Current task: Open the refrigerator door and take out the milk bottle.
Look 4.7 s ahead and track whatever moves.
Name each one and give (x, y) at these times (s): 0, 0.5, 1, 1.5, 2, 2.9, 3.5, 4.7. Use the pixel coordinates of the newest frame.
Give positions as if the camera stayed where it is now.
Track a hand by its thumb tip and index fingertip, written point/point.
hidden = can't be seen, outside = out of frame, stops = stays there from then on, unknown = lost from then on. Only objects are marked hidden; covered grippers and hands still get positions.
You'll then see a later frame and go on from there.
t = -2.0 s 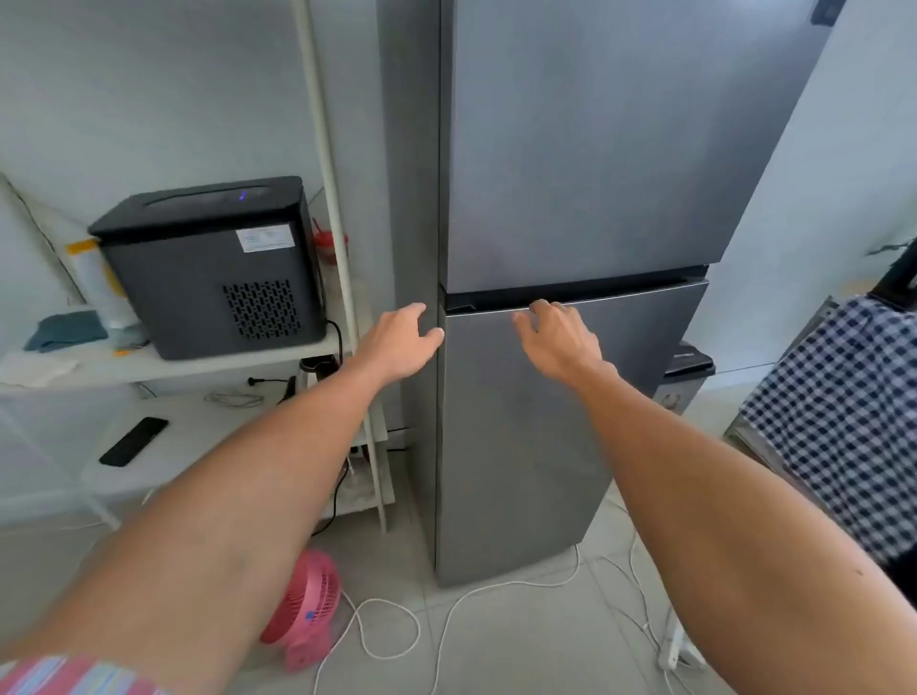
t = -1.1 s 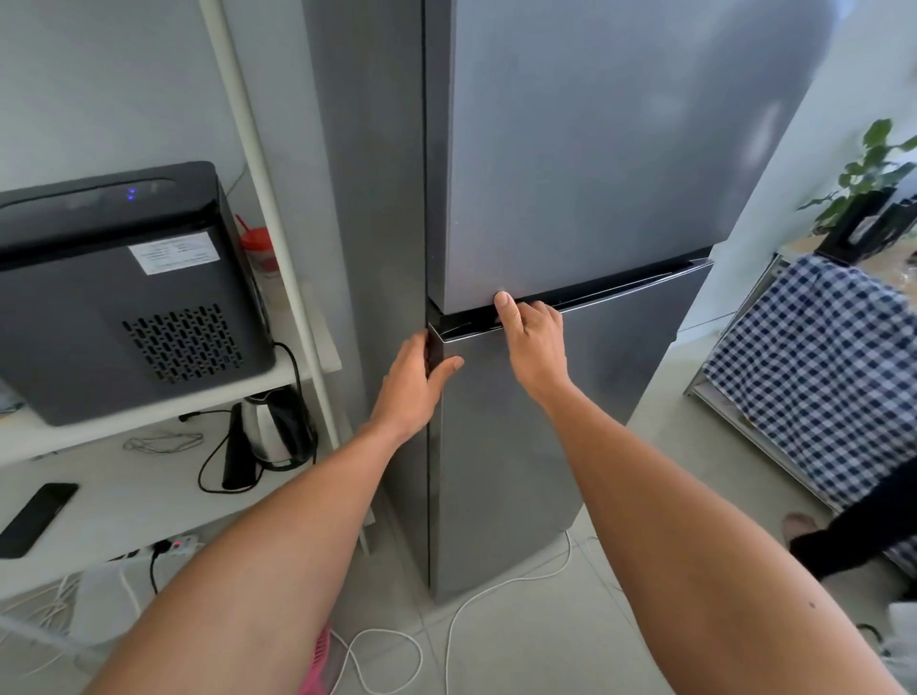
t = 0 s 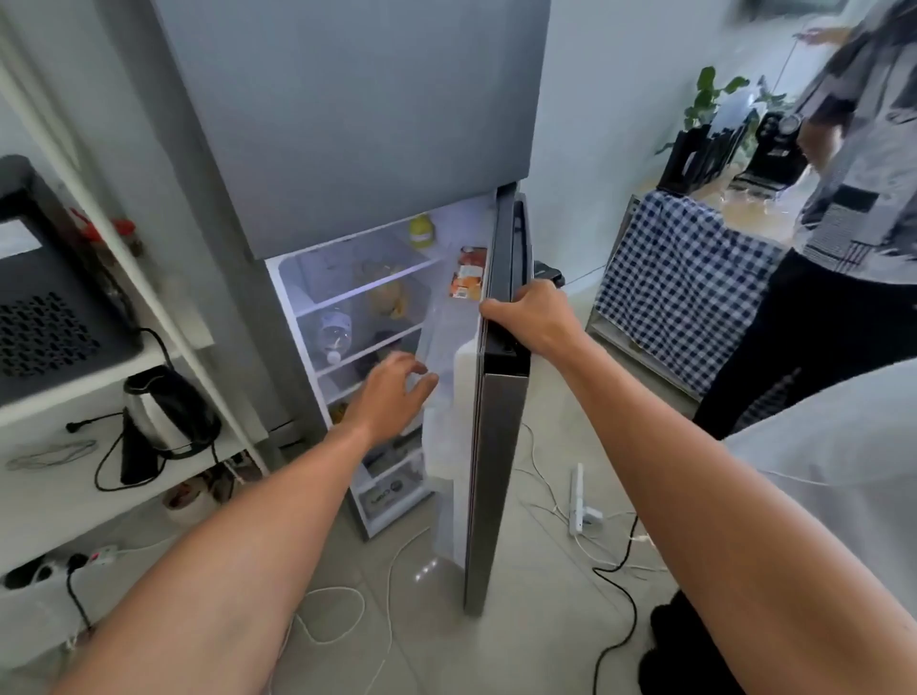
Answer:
grey lower refrigerator door: (494, 401) (581, 392) (580, 375) (562, 349) (555, 346) (566, 392) (410, 443) (372, 343)
white plastic milk bottle: (446, 437) (446, 437) (446, 437) (446, 437) (556, 425) (482, 426) (338, 412) (238, 371)
blue bottle cap: hidden (594, 380) (594, 380) (594, 380) (530, 375) (495, 365) (308, 348) (185, 294)
left hand: (434, 375)/(425, 371) (571, 392)/(566, 390) (608, 388)/(617, 371) (572, 393)/(584, 420) (528, 381)/(547, 411) (451, 360)/(466, 395) (303, 342)/(321, 379) (180, 323)/(192, 348)
right hand: (483, 307)/(510, 325) (660, 304)/(667, 328) (718, 290)/(716, 309) (702, 294)/(711, 307) (687, 297)/(697, 314) (647, 313)/(661, 336) (433, 347)/(473, 343) (328, 318)/(296, 268)

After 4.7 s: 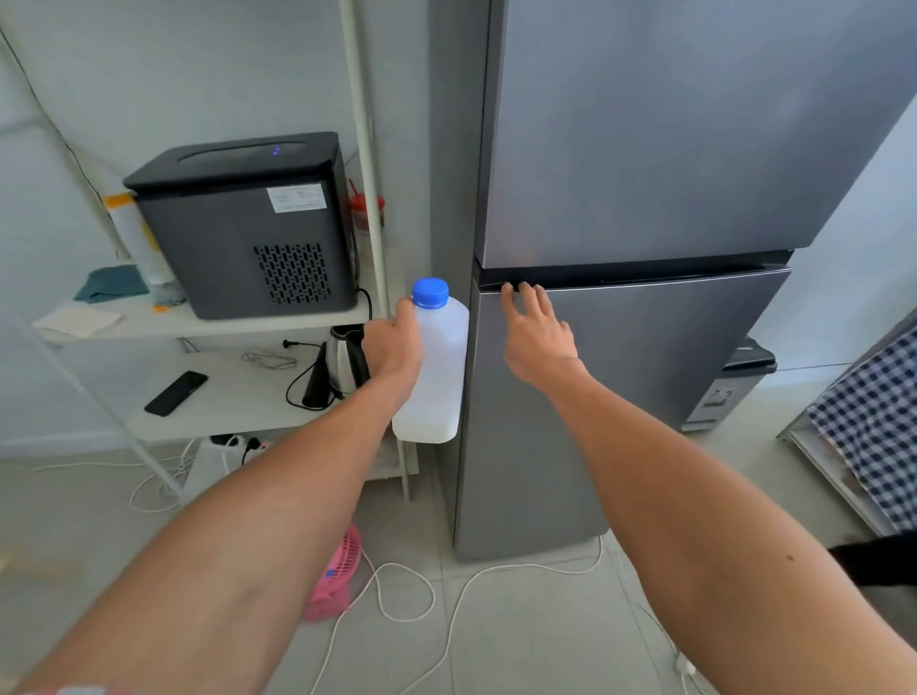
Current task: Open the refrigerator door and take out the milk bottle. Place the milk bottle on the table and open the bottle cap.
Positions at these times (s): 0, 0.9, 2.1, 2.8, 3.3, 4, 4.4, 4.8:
grey lower refrigerator door: (595, 408) (651, 482) (651, 482) hidden hidden hidden hidden hidden
white plastic milk bottle: (433, 365) (532, 384) outside hidden hidden hidden hidden hidden
blue bottle cap: (430, 292) (542, 301) hidden hidden hidden hidden hidden hidden
left hand: (406, 308)/(406, 334) (525, 314)/(509, 351) outside unknown
right hand: (525, 342)/(514, 284) (574, 404)/(538, 418) outside unknown

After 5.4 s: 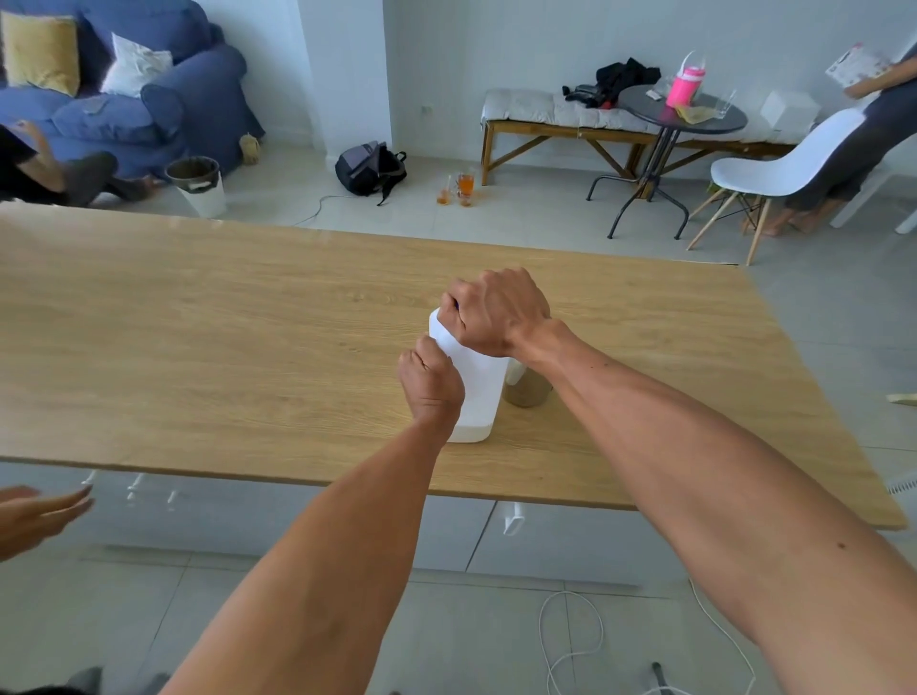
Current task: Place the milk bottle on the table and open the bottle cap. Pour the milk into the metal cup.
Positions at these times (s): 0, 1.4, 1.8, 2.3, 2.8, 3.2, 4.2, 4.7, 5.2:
white plastic milk bottle: (471, 377) (471, 373) (468, 372) (470, 371) (470, 370) (471, 369) (448, 393) stops
blue bottle cap: hidden (464, 302) (485, 284) (528, 416) (522, 434) stops
left hand: (429, 347)/(437, 366) (424, 345)/(438, 368) (422, 348)/(433, 366) (429, 346)/(431, 365) (423, 348)/(430, 367) (429, 340)/(428, 366) (481, 313)/(459, 339) (484, 328)/(465, 350) (487, 325)/(471, 348)
right hand: (454, 292)/(479, 314) (440, 308)/(455, 287) (466, 293)/(475, 292) (511, 423)/(529, 404) (534, 412)/(547, 399) (576, 363)/(568, 363) (543, 386)/(536, 391) stops

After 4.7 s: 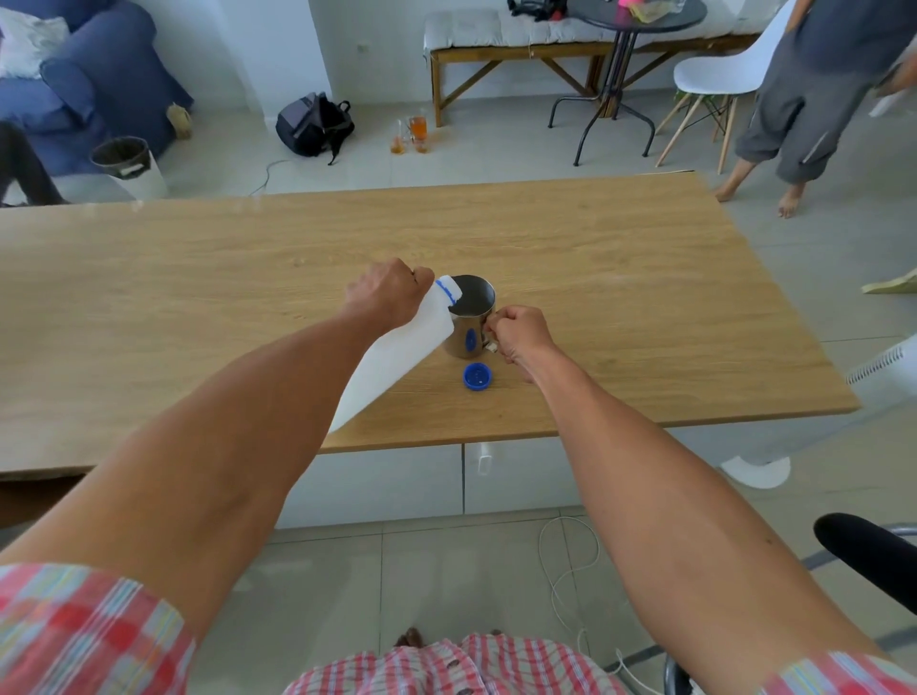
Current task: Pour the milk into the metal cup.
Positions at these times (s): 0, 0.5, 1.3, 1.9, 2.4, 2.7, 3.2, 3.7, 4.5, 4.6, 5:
white plastic milk bottle: (387, 351) (389, 347) (385, 339) (388, 335) stops
left hand: (416, 273)/(399, 299) (420, 269)/(405, 296) (426, 269)/(412, 287) (428, 267)/(410, 283) stops

